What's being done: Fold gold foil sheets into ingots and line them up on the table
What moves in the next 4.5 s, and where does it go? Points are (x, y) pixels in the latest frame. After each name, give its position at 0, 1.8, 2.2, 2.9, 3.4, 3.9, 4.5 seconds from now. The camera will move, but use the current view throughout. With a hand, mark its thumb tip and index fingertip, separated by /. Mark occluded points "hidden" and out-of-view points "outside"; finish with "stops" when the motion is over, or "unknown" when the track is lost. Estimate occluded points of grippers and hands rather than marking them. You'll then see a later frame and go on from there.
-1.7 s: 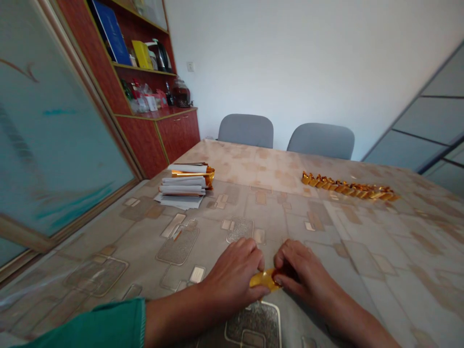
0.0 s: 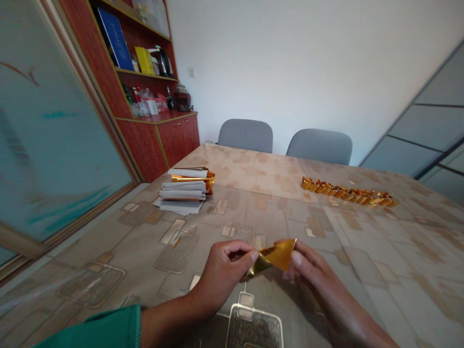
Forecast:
gold foil sheet: (271, 258) (261, 263) (261, 256) (260, 253) (259, 253) (257, 253) (254, 250)
left hand: (260, 254)/(258, 266) (263, 254)/(257, 261) (267, 259)/(258, 264) (268, 260)/(259, 265) (269, 262)/(270, 268) (267, 262)/(265, 271) (265, 255)/(263, 259)

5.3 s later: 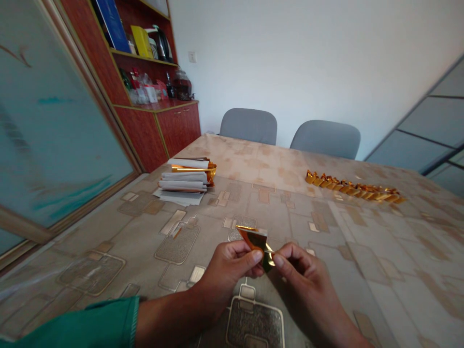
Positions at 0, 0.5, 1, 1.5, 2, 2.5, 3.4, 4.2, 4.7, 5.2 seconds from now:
gold foil sheet: (259, 246) (260, 249) (259, 247) (261, 247) (265, 251) (274, 251) (262, 261) (262, 265) (262, 267) (263, 252)
left hand: (270, 254)/(266, 259) (269, 256)/(266, 260) (267, 252)/(262, 261) (268, 254)/(266, 260) (274, 261)/(269, 271) (264, 256)/(268, 252) (259, 249)/(254, 251) (266, 252)/(254, 256) (265, 252)/(254, 257) (267, 256)/(256, 259)
right hand: (276, 256)/(278, 272) (266, 264)/(274, 278) unknown

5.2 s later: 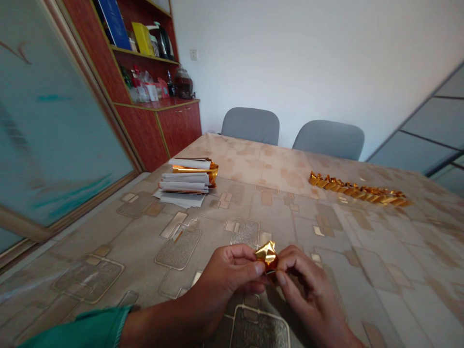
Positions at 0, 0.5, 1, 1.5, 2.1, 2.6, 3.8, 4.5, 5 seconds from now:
gold foil sheet: (268, 258) (269, 265) (268, 267) (271, 268) (271, 265) (272, 268) (268, 266) stops
left hand: (272, 264)/(260, 266) (277, 272)/(262, 273) (284, 284)/(265, 280) (280, 280)/(265, 280) (277, 270)/(270, 276) (280, 279)/(275, 283) (274, 266)/(264, 272) (279, 270)/(271, 269) (276, 268)/(265, 271)
right hand: (279, 270)/(280, 284) (272, 293)/(278, 296) (278, 272)/(288, 288) (273, 280)/(283, 294) (272, 278)/(285, 288) unknown

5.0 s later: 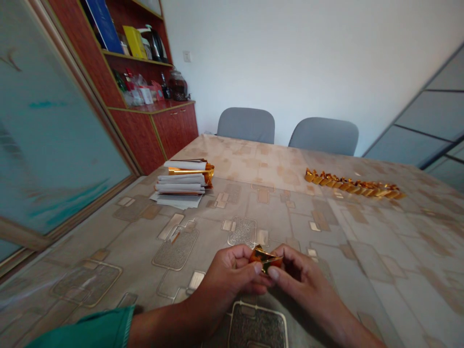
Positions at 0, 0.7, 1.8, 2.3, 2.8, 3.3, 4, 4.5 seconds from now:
gold foil sheet: (265, 261) (267, 264) (265, 261) (268, 263) (275, 261) (278, 277) (272, 269) (278, 285)
left hand: (271, 264)/(261, 267) (271, 271)/(263, 273) (269, 263)/(256, 264) (274, 266)/(259, 265) (271, 261)/(259, 265) (271, 277)/(266, 284) (270, 261)/(262, 266) (276, 282)/(263, 281)
right hand: (268, 266)/(273, 276) (269, 271)/(277, 283) (271, 270)/(281, 285) (272, 271)/(278, 279) (270, 268)/(270, 274) (262, 277)/(277, 283) (289, 257)/(268, 274) (281, 270)/(271, 288)

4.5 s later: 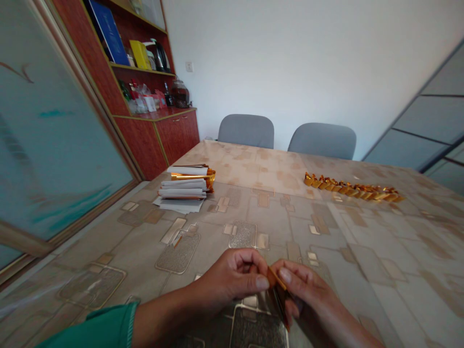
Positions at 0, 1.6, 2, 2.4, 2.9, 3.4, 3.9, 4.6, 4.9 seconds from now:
gold foil sheet: (278, 287) (280, 291) (275, 291) (274, 292) (270, 290) (271, 289) (273, 278) (279, 282) (278, 286)
left hand: (275, 283)/(263, 283) (270, 284)/(257, 291) (271, 286)/(264, 283) (271, 288)/(265, 284) (278, 278)/(262, 275) (276, 289)/(261, 275) (266, 267)/(264, 268) (263, 280)/(267, 251) (263, 279)/(272, 252)
right hand: (280, 272)/(271, 291) (285, 275)/(285, 295) (282, 276)/(277, 291) (279, 277)/(282, 290) (276, 272)/(277, 289) (277, 273)/(287, 299) (282, 268)/(291, 291) (284, 311)/(270, 297) (291, 270)/(281, 300)

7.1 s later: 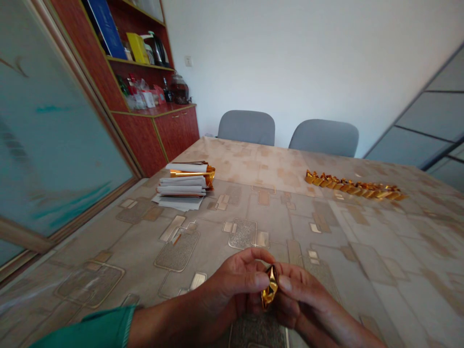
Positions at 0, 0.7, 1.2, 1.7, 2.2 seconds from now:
gold foil sheet: (270, 288) (266, 282) (265, 282) (269, 270) (273, 284)
left hand: (270, 280)/(272, 268) (271, 277)/(267, 268) (269, 286)/(267, 270) (283, 303)/(275, 250) (267, 272)/(274, 253)
right hand: (279, 277)/(283, 305) (277, 277)/(282, 306) (276, 278)/(283, 306) (283, 271)/(272, 275) (285, 278)/(284, 297)

